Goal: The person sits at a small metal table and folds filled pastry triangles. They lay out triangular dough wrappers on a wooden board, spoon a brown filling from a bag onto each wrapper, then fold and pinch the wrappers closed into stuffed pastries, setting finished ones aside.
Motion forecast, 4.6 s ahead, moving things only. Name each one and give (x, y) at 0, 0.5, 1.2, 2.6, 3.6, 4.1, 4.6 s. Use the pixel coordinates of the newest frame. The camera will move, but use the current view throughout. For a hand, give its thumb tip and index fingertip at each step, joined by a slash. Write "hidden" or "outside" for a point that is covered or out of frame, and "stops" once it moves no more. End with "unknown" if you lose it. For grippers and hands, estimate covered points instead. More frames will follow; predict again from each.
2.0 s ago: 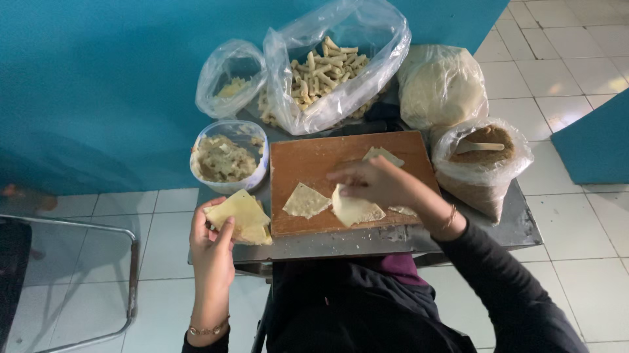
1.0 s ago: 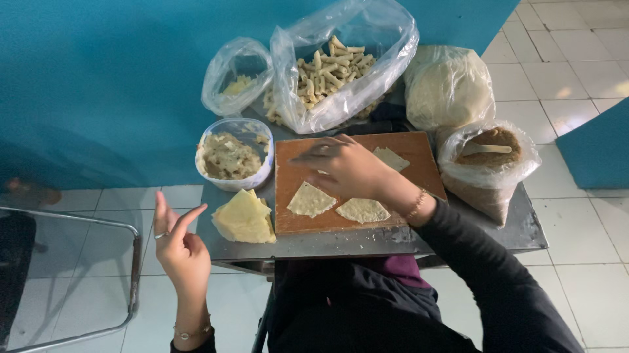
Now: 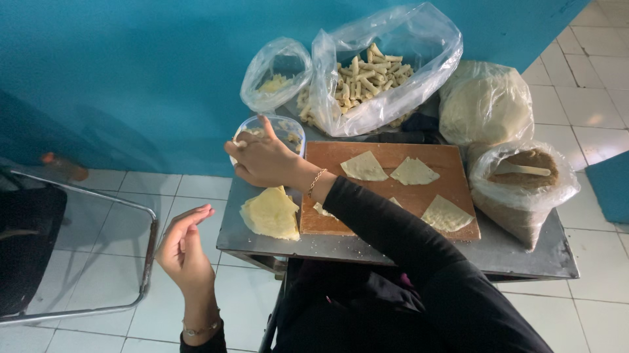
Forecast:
left hand: (193, 227)/(204, 213) (256, 238)/(273, 223) (340, 235)/(334, 210) (337, 234)/(333, 211) (374, 246)/(378, 221) stops
right hand: (234, 164)/(226, 145) (277, 144)/(266, 159) (350, 194)/(333, 185) (341, 238)/(334, 205) (401, 245)/(388, 217) (396, 243)/(389, 215) (389, 257)/(379, 218)

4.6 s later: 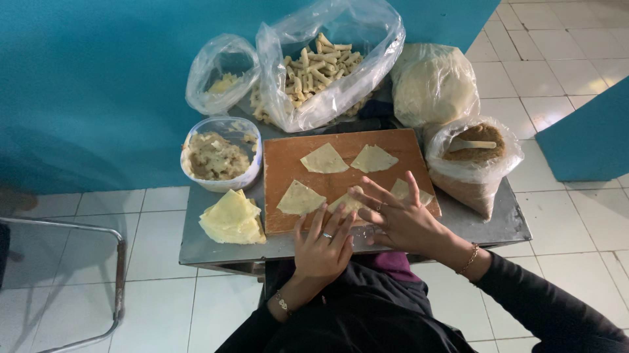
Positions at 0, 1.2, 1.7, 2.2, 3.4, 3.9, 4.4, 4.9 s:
left hand: (350, 236)/(353, 212) (393, 240)/(396, 215) (393, 241)/(397, 214) (393, 240)/(397, 212) (363, 193)/(356, 176) (370, 188)/(361, 173) (367, 189)/(362, 175) (364, 189)/(366, 172)
right hand: (366, 244)/(351, 208) (421, 223)/(412, 193) (402, 231)/(393, 198) (402, 233)/(390, 200) (391, 170)/(382, 150) (368, 186)/(355, 161) (377, 181)/(373, 150) (379, 187)/(371, 159)

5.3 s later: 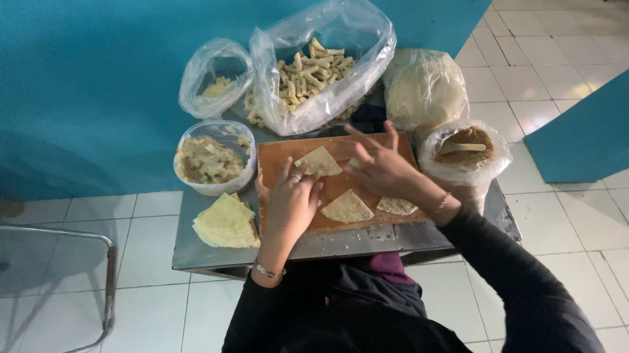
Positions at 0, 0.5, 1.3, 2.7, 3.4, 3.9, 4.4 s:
left hand: (320, 184)/(320, 174) (322, 188)/(322, 179) (322, 187)/(322, 180) (347, 231)/(340, 231) stops
right hand: (348, 171)/(346, 152) (344, 170)/(331, 150) (325, 190)/(307, 165) (255, 208)/(227, 185) (270, 190)/(253, 157) (275, 195)/(267, 168) (278, 203)/(266, 168)

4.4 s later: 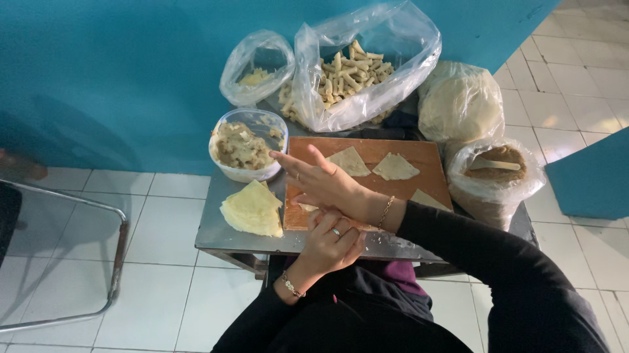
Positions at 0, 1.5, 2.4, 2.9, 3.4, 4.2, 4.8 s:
right hand: (293, 197)/(287, 161) (290, 193)/(288, 161) (299, 203)/(292, 169) (302, 190)/(303, 142) (313, 189)/(332, 159) (286, 144)/(280, 122) (357, 164)/(346, 140)

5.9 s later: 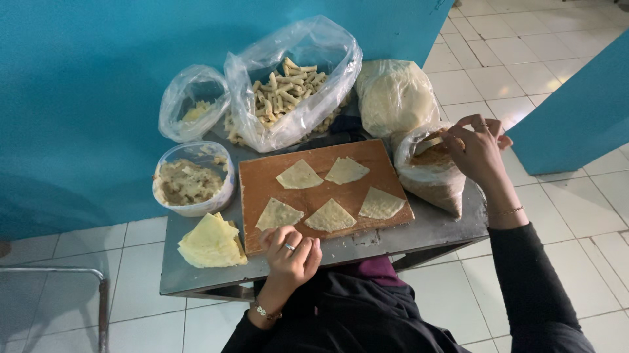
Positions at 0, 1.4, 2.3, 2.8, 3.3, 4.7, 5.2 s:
small cream plastic spoon: (430, 143) (353, 199) (355, 204) (356, 203) (305, 198) (295, 208) (328, 184)
left hand: (317, 240)/(309, 245) (312, 234)/(316, 221) (324, 238)/(328, 218) (324, 239)/(329, 222) (257, 240)/(275, 223) (272, 242)/(280, 225) (274, 234)/(275, 219)
right hand: (443, 137)/(446, 137) (377, 185)/(374, 183) (376, 195)/(378, 195) (380, 194)/(381, 193) (329, 188)/(329, 184) (316, 212)/(315, 203) (358, 185)/(356, 175)

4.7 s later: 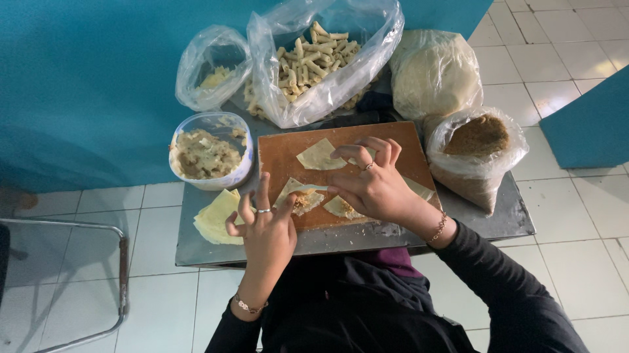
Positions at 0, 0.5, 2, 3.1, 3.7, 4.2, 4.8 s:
small cream plastic spoon: (312, 188) (349, 166) (479, 139) (417, 176) (416, 178) (417, 177) (394, 148)
left hand: (285, 217)/(294, 201) (287, 209)/(290, 195) (344, 205)/(347, 192) (384, 205)/(394, 187) (382, 211)/(393, 192) (383, 215)/(393, 198) (348, 181)/(359, 164)
right hand: (332, 192)/(332, 183) (379, 168)/(377, 157) (512, 134)/(508, 136) (443, 167)/(441, 160) (442, 166)/(442, 162) (444, 166)/(444, 163) (424, 133)/(424, 129)

